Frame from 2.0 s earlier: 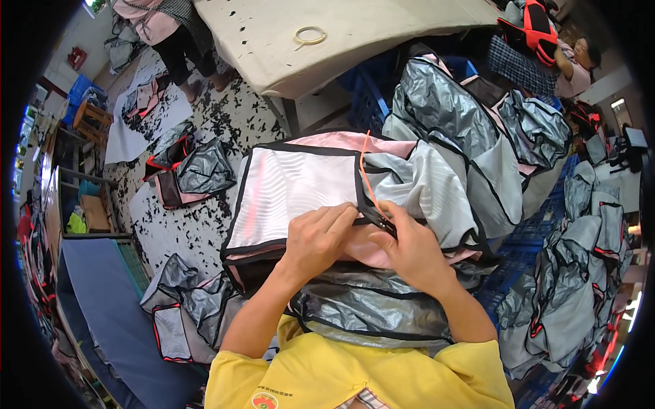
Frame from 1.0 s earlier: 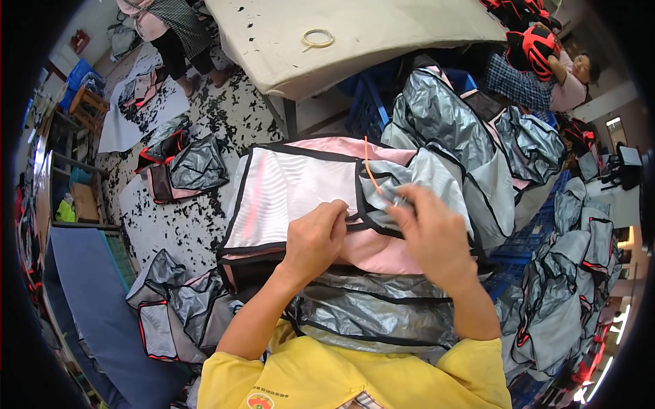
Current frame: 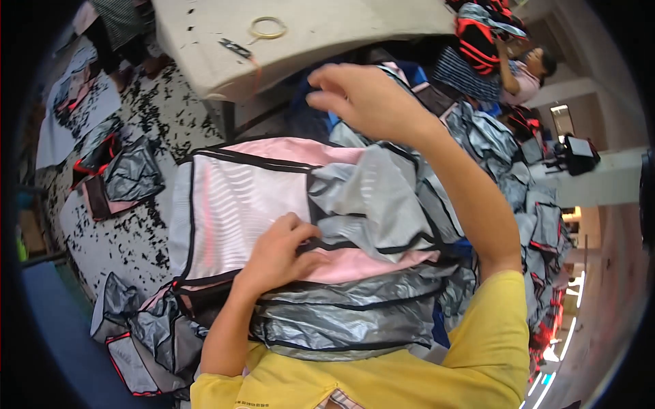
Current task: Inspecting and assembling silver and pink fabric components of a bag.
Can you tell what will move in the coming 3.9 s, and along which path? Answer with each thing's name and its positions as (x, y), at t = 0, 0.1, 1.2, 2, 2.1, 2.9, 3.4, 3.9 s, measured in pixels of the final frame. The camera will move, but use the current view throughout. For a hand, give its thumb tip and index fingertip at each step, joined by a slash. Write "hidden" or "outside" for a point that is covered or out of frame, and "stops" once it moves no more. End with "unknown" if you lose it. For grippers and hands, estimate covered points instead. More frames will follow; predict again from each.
silver and pink fabric bag shell: (312, 240) (320, 246) (469, 292) (284, 218) (282, 214) (377, 283) (332, 321) (373, 283)
left hand: (323, 260)/(318, 237) (325, 260)/(320, 238) (409, 340)/(453, 330) (315, 308)/(317, 300) (316, 308)/(318, 302) (395, 251)/(368, 254) (231, 388)/(257, 369) outside/(228, 388)
right hand: (320, 106)/(322, 79) (385, 210)/(385, 154) (541, 295)/(542, 275) (366, 301)/(366, 289) (329, 256)/(327, 245) (556, 206)/(541, 187) (407, 168)/(420, 142) (371, 237)/(392, 205)

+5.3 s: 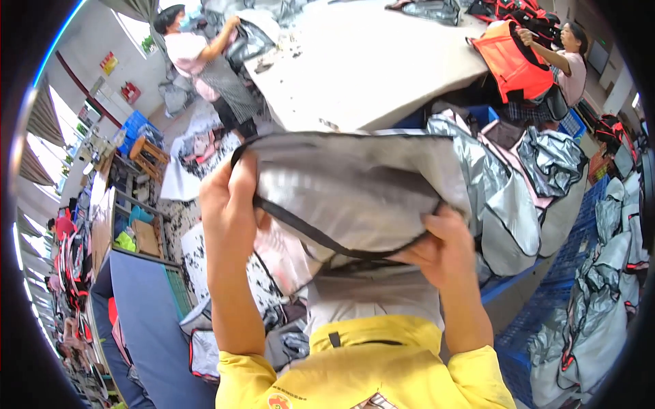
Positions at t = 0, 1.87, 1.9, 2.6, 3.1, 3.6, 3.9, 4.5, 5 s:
silver and pink fabric bag shell: (348, 204) (361, 215) (364, 214) (361, 221) (375, 219) (353, 216) (353, 232) (355, 236) (348, 235)
left hand: (249, 155)/(265, 177) (345, 280)/(330, 244) (352, 279)/(342, 242) (349, 284)/(348, 276) (322, 236)/(336, 231) (364, 271)/(352, 257) (429, 302)/(420, 288) (392, 290)/(388, 287) (325, 262)/(305, 253)
right hand: (424, 214)/(420, 223) (365, 320)/(373, 316) (365, 320)/(373, 316) (364, 327)/(365, 323) (340, 329)/(341, 316) (401, 294)/(402, 281) (418, 243)/(442, 218) (413, 240)/(426, 237) (408, 234)/(418, 230)

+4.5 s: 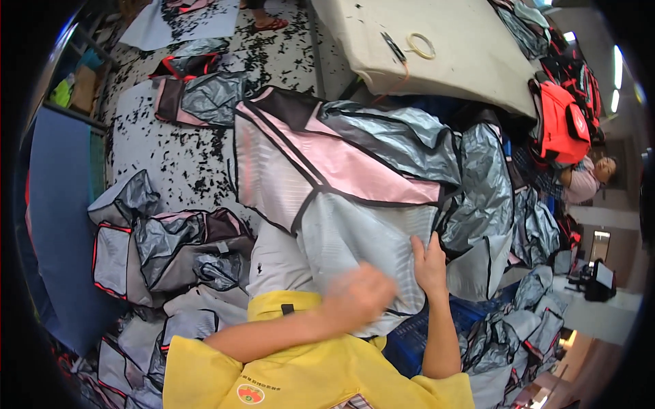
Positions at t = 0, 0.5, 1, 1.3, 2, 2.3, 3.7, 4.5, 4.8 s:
silver and pink fabric bag shell: (348, 194) (349, 195) (418, 252) (454, 296) (433, 263) (431, 261) (437, 267) (418, 271) (417, 279)
left hand: (388, 293)/(386, 290) (304, 213)/(285, 193) (303, 232)/(307, 231) (399, 276)/(403, 273) (378, 237)/(382, 244) (378, 238)/(382, 245) (370, 260)/(393, 248) (354, 309)/(375, 292) (381, 236)/(380, 208)
right hand: (415, 238)/(424, 239) (415, 231)/(420, 228) (539, 304)/(548, 262) (522, 339)/(535, 319) (403, 289)/(404, 269) (401, 291)/(403, 271) unknown

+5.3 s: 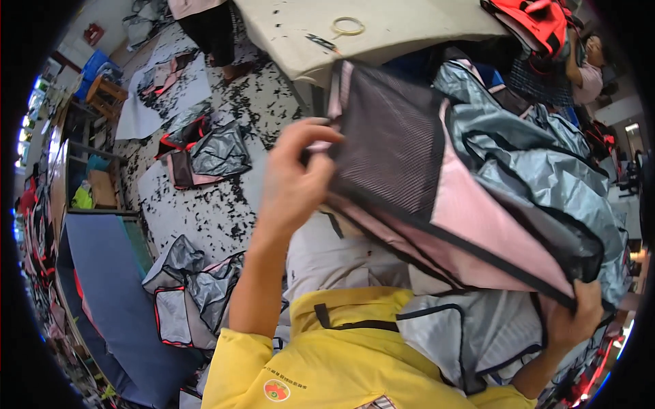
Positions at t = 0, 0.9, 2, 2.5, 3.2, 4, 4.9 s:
silver and pink fabric bag shell: (471, 210) (420, 223) (418, 223) (414, 223) (409, 223) (445, 221) (431, 220)
left hand: (321, 156)/(331, 138) (295, 222)/(297, 208) (407, 249)/(389, 256) (397, 268)/(378, 280) (385, 206)/(383, 204) (337, 191)/(344, 194) (399, 184)/(405, 167)
right hand: (560, 293)/(579, 281) (459, 261)/(471, 241) (461, 200)/(474, 185) (449, 180)/(449, 173) (452, 180)/(454, 172) (563, 195)/(564, 184) (536, 228)/(541, 226)

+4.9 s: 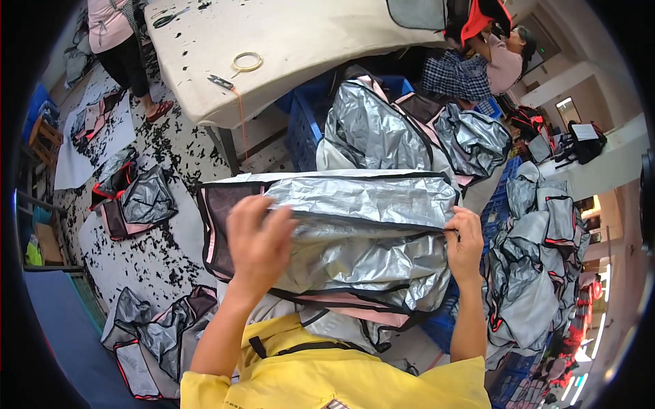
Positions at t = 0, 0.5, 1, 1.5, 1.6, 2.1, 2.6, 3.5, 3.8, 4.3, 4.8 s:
silver and pink fabric bag shell: (333, 245) (302, 237) (302, 227) (324, 239) (327, 241) (329, 247) (328, 249) (326, 248) (322, 248) (325, 252) (312, 251)
black thread snips with orange cord: (221, 82) (221, 82) (235, 84) (400, 274) (392, 274) (392, 284) (381, 281) (369, 269) (365, 263) (371, 260) (318, 84)
left hand: (285, 222)/(285, 205) (327, 239)/(330, 222) (335, 237)/(338, 224) (328, 248)/(341, 234) (332, 253)/(345, 241) (338, 266)/(348, 259) (340, 265)/(347, 261) (342, 243)/(344, 243) (340, 239)/(343, 241) (341, 239)/(346, 242) (351, 254)/(333, 208)
right hand: (448, 228)/(451, 226) (317, 123)/(317, 121) (245, 92)/(245, 84) (404, 274)/(380, 256) (396, 282)/(386, 259) (377, 285)/(390, 271) (371, 282)/(383, 271) (365, 278)/(381, 267) (358, 269)/(375, 258) (364, 267)/(379, 259) (318, 97)/(325, 94)

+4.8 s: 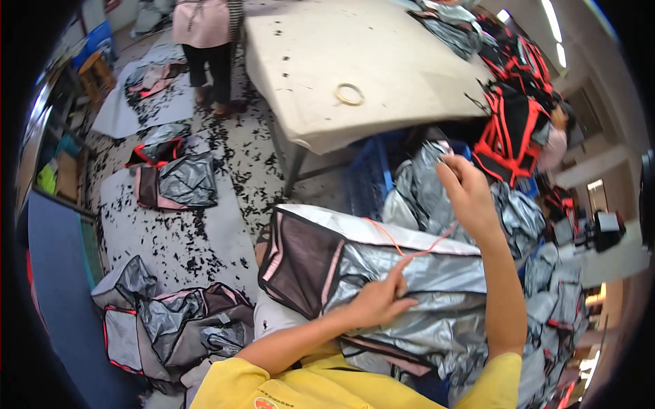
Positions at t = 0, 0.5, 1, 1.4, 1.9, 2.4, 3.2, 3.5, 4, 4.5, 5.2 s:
silver and pink fabric bag shell: (379, 291) (368, 283) (398, 288) (397, 305) (378, 296) (378, 290) (377, 302) (377, 301) (457, 317) (564, 20) (491, 24)
black thread snips with orange cord: (446, 162) (319, 110) stops
left hand: (411, 302)/(408, 260) (399, 299)/(403, 292) (376, 306)/(396, 298) (374, 324)/(399, 320) (394, 332)/(410, 325) (377, 295)/(393, 278) (274, 266)/(277, 257) (271, 261)/(274, 250) (391, 395)/(378, 342) outside (268, 258)/(257, 233)
right hand: (438, 169)/(437, 164) (356, 91)/(360, 85) (460, 318)/(468, 303) (449, 339)/(455, 337) (505, 273)/(513, 265) (494, 276)/(492, 285) (492, 299)/(494, 293) (455, 318)/(462, 302) (552, 311)/(545, 324) unknown

